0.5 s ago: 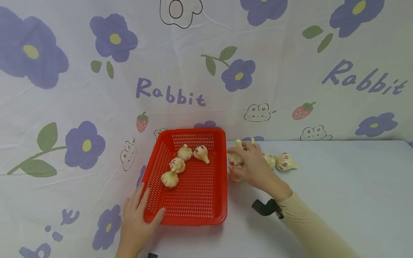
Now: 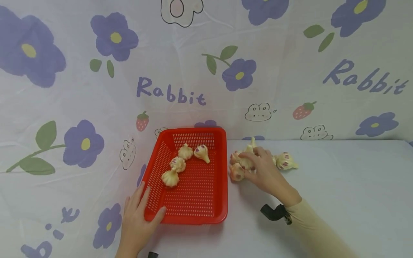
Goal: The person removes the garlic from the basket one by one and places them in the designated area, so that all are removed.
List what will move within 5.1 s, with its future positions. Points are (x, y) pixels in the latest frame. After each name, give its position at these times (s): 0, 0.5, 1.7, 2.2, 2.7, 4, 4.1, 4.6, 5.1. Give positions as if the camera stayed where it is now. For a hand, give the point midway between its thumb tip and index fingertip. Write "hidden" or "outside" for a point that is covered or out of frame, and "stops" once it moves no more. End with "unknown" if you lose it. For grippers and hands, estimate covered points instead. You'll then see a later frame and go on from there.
garlic bulb: (247, 160) (254, 168) (253, 173) stops
right hand: (242, 161) (248, 166) (248, 171) (248, 169) (250, 166) (240, 160) (237, 160) (218, 155) (204, 151)

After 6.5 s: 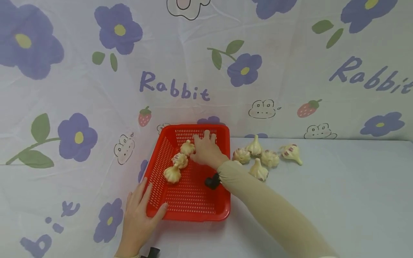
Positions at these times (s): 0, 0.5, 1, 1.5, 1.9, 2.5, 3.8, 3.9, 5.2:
right hand: (198, 145) (201, 146) (201, 147) (202, 150) (201, 151) (201, 153) (198, 154) (198, 155) (205, 150)

